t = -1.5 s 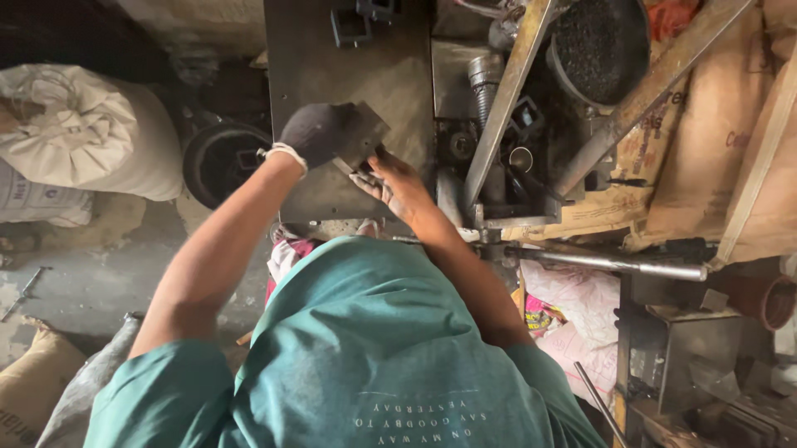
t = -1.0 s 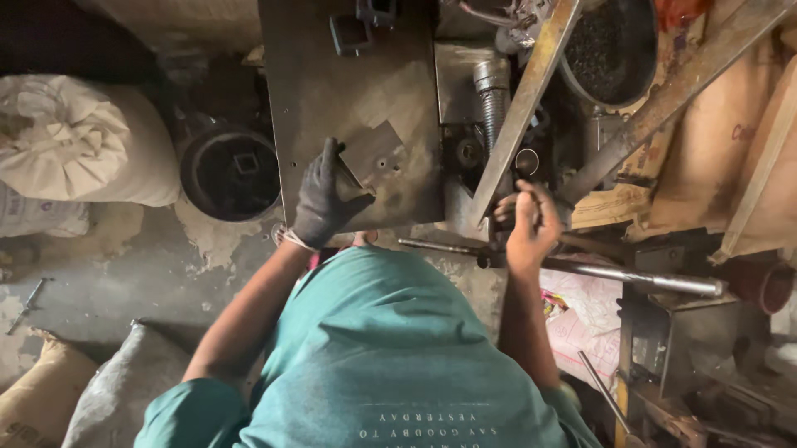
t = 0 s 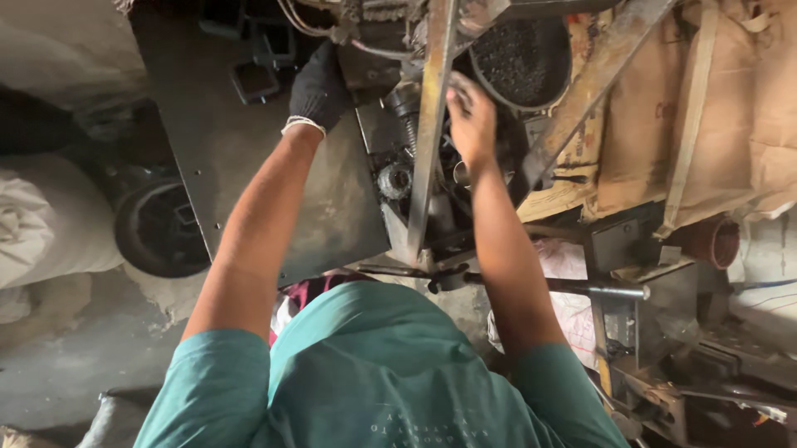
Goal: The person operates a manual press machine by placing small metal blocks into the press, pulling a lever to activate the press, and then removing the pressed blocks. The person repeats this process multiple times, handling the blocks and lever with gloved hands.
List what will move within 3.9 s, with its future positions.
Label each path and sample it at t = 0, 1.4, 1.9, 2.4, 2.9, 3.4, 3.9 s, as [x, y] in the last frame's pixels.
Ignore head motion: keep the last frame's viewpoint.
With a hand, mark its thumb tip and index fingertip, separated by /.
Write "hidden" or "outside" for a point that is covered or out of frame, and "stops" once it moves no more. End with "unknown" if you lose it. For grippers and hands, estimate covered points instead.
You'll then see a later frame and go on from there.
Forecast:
steel clamp screw handle bar: [479, 280] [479, 280] [479, 280] [497, 276] [421, 249] [445, 248] [442, 249]
left hand: [372, 86]/[337, 49] [390, 84]/[384, 78] [380, 81]/[369, 75] [299, 179]/[300, 152] [256, 251]/[249, 230] [325, 281]/[320, 262] [344, 305]/[322, 305]
right hand: [447, 92]/[447, 81] [483, 121]/[482, 121] [477, 137]/[500, 123] [548, 296]/[550, 289] [397, 270]/[407, 261] [519, 239]/[508, 245] [590, 196]/[587, 201]

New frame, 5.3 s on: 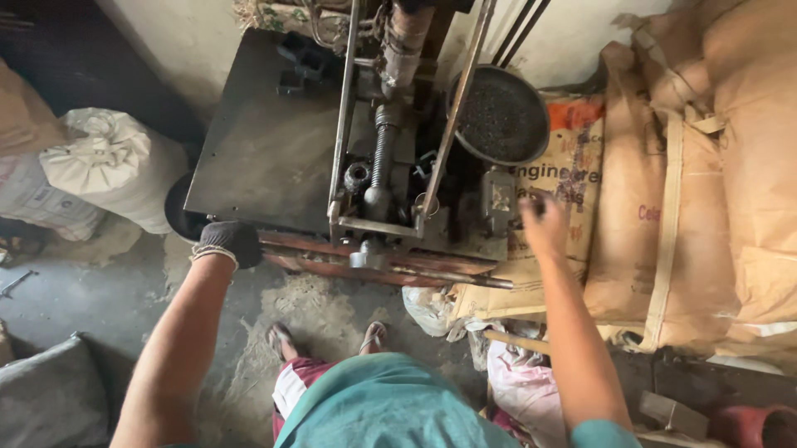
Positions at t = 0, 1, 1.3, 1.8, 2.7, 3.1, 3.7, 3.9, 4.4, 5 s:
steel clamp screw handle bar: [371, 263] [363, 273] stops
left hand: [254, 254]/[247, 246] [259, 268]/[245, 260] [261, 267]/[247, 261] [262, 266]/[249, 261] [257, 265]/[247, 265] [259, 263]/[250, 262] stops
right hand: [523, 203]/[532, 195] [497, 168]/[503, 160] [495, 169]/[503, 159] [495, 169]/[503, 160] [496, 167]/[504, 157] stops

